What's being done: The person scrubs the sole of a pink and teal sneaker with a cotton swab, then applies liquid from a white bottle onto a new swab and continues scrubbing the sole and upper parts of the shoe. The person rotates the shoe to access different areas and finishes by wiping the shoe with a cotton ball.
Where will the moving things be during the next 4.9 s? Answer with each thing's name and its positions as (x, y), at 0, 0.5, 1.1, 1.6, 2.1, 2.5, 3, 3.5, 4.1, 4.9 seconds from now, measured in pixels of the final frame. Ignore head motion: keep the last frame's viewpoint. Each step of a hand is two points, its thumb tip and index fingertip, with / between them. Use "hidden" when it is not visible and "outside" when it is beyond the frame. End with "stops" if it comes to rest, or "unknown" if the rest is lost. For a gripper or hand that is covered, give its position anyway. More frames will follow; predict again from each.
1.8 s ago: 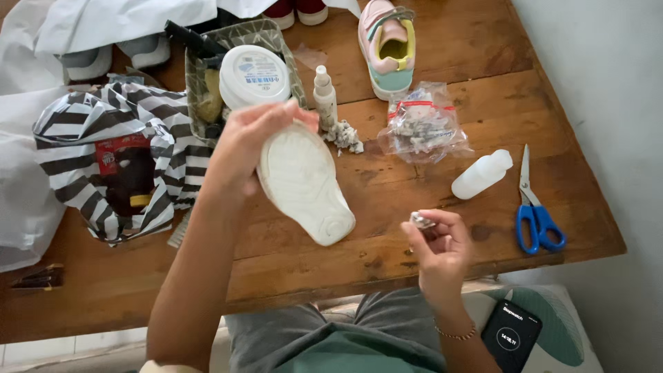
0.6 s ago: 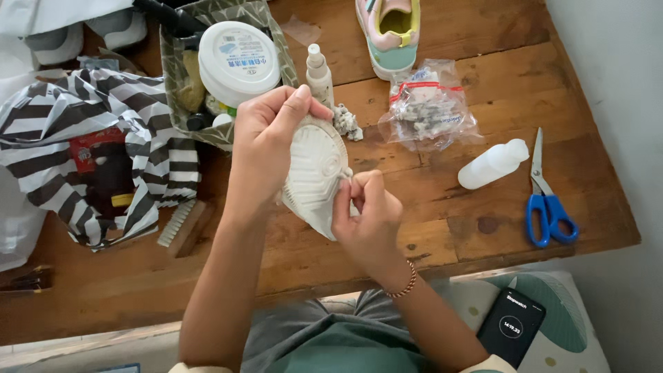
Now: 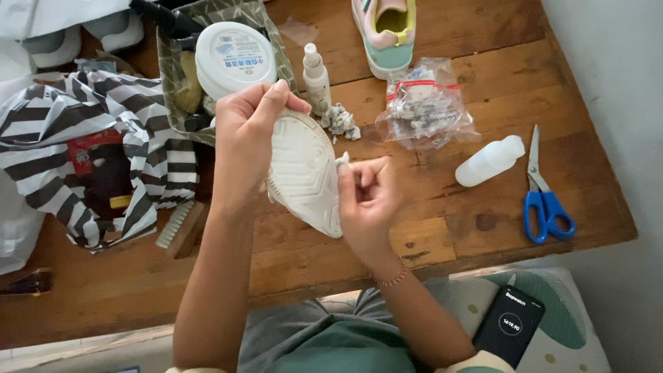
pink and teal sneaker with white sole: (305, 173) (305, 170) (306, 173) (307, 174) (314, 180) (324, 179) (331, 179) (318, 173) stops
small white cotton wad: (342, 161) (337, 162) (342, 164) hidden hidden hidden (350, 199) (346, 197) (325, 203) (315, 206)
left hand: (283, 87)/(304, 109) (293, 94)/(314, 117) (284, 88)/(305, 111) (291, 93)/(312, 116) (297, 102)/(323, 123) (304, 105)/(332, 124) (310, 114)/(339, 132) (293, 110)/(337, 123) (298, 119)/(339, 130) (289, 116)/(327, 125)
right hand: (345, 164)/(363, 187) (337, 171)/(339, 206) (344, 168)/(358, 205) (335, 196)/(346, 212) (336, 203)/(359, 214) (327, 218)/(365, 218) (341, 209)/(381, 209) (345, 195)/(376, 220) (326, 202)/(350, 231) (318, 208)/(317, 202)

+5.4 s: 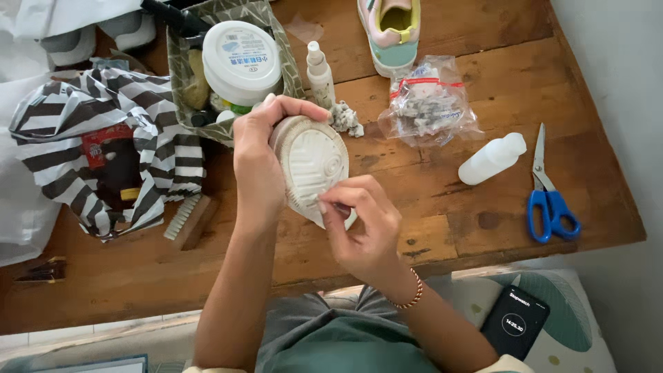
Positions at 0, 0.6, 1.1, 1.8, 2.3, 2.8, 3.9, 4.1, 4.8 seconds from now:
pink and teal sneaker with white sole: (312, 168) (314, 175) (318, 168) (314, 164) (315, 164) (314, 166) (317, 167) (328, 171) (325, 167)
small white cotton wad: (316, 199) (358, 168) (379, 169) (338, 197) (339, 196) (341, 184) (342, 182) (371, 141) (350, 186)
left hand: (273, 105)/(326, 119) (268, 98)/(325, 118) (296, 91)/(324, 106) (298, 85)/(318, 102) (292, 89)/(316, 104) (296, 90)/(319, 108) (300, 95)/(323, 110) (311, 100)/(333, 117) (314, 97)/(336, 113)
right hand: (322, 198)/(322, 199) (367, 167)/(367, 168) (384, 170)/(382, 170) (339, 197)/(342, 198) (341, 200)/(342, 202) (342, 186)/(344, 189) (346, 179)/(354, 180) (376, 138)/(395, 150) (351, 184)/(359, 204)

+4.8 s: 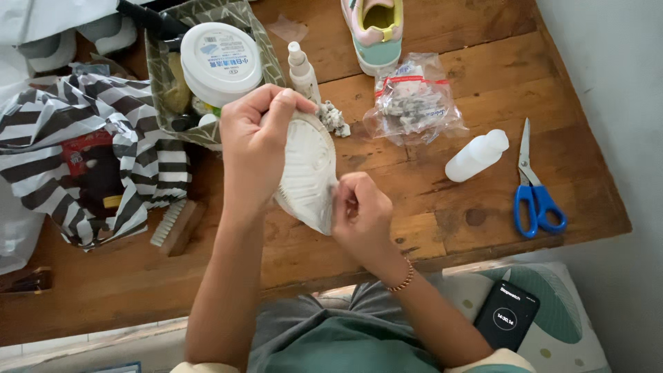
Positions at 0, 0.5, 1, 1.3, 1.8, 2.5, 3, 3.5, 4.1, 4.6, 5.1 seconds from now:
small white cotton wad: (335, 188) (316, 209) hidden hidden hidden (356, 185) (334, 200) (347, 198) (352, 203) (347, 198) (348, 198)
left hand: (291, 100)/(314, 116) (279, 99)/(306, 112) (277, 100)/(303, 113) (277, 100)/(305, 113) (280, 100)/(305, 114) (278, 99)/(307, 111) (273, 98)/(300, 110) (275, 90)/(303, 109) (274, 89)/(303, 110) (288, 96)/(314, 111) (293, 88)/(318, 106)
right hand: (336, 185)/(344, 206) (316, 206)/(331, 224) (307, 204)/(321, 224) (308, 204)/(325, 225) (331, 209)/(340, 225) (356, 184)/(352, 178) (333, 207)/(332, 202) (347, 205)/(352, 201) (355, 206)/(355, 204) stops

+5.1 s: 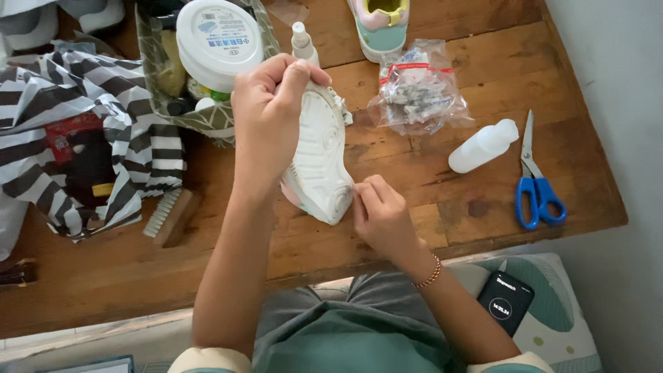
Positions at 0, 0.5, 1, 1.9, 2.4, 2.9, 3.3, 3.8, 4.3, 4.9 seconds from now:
pink and teal sneaker with white sole: (317, 154) (317, 155) (317, 153) (310, 164) (305, 160) (303, 161) (306, 163) (327, 207) (322, 176) (327, 186)
small white cotton wad: (352, 188) (347, 186) (345, 189) (328, 221) (350, 210) (348, 206) (353, 202) (391, 209) (386, 204) (370, 222)
left hand: (303, 68)/(328, 89) (304, 69)/(328, 91) (302, 70)/(327, 89) (290, 80)/(318, 103) (275, 74)/(306, 98) (277, 75)/(308, 100) (290, 78)/(315, 98) (386, 218)/(376, 203) (369, 218)/(360, 220) (360, 232)/(358, 226)
right hand: (357, 191)/(356, 196) (350, 191)/(356, 206) (342, 191)/(346, 205) (331, 223)/(330, 223) (353, 211)/(351, 208) (344, 207)/(341, 201) (360, 209)/(355, 202) (403, 216)/(399, 198) (405, 180)/(399, 167) (422, 213)/(412, 200)

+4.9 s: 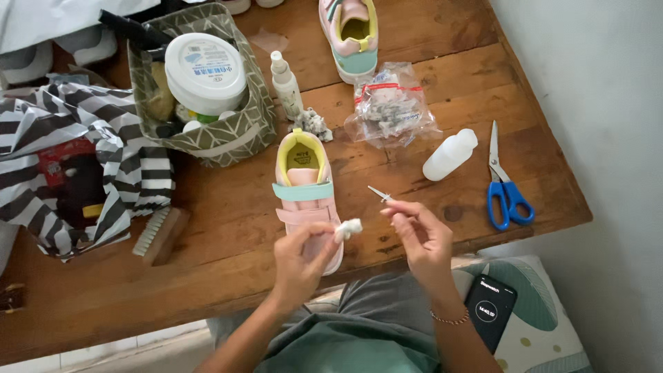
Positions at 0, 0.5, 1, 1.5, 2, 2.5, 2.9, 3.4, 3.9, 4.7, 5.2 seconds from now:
small white cotton wad: (348, 228) (370, 226) (376, 207) (371, 205) (376, 202) (378, 203) (383, 209) (399, 213) (397, 227) (400, 217) (416, 207)
left hand: (339, 237)/(338, 232) (379, 240)/(378, 211) (382, 212)/(381, 199) (382, 214)/(382, 199) (380, 212)/(382, 196) (386, 212)/(384, 201) (386, 224)/(383, 204) (374, 226)/(385, 202) (391, 234)/(390, 234) (385, 244)/(398, 233) (331, 298)/(358, 268)
right hand: (396, 217)/(387, 206) (381, 226)/(379, 225) (427, 167)/(454, 138) (435, 171)/(407, 164) (440, 164)/(429, 149) (426, 168)/(489, 122) (391, 218)/(393, 209) (403, 219)/(397, 209) (409, 246)/(400, 207) (404, 230)/(405, 217) (422, 211)/(422, 201)

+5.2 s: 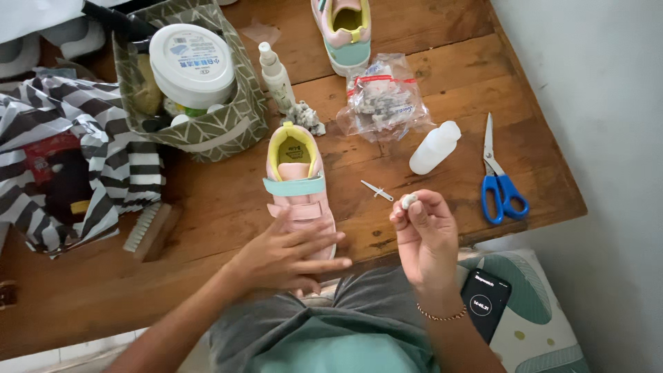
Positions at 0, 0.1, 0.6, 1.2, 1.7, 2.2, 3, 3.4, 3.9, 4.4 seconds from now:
pink and teal sneaker with white sole: (298, 192) (298, 192) (281, 158) (297, 143) (292, 141) stops
small white cotton wad: (408, 201) (404, 199) (392, 205) (325, 192) (322, 194) (318, 196) (325, 188) (300, 214) (330, 179) (323, 180)
left hand: (322, 293)/(350, 263) (324, 288)/(351, 271) (265, 107)/(264, 48) (296, 54)/(300, 43) (279, 47)/(285, 46) (262, 54)/(259, 52) (268, 48)/(265, 50) (256, 46)/(255, 54) (256, 48)/(252, 57) (265, 54)/(260, 63)
right hand: (415, 205)/(415, 195) (412, 205)/(411, 195) (398, 210)/(400, 203) (327, 194)/(329, 196) (317, 195)/(317, 191) (320, 196)/(319, 193) (326, 189)/(328, 191) (301, 215)/(300, 215) (331, 181)/(332, 182) (323, 182)/(328, 193)

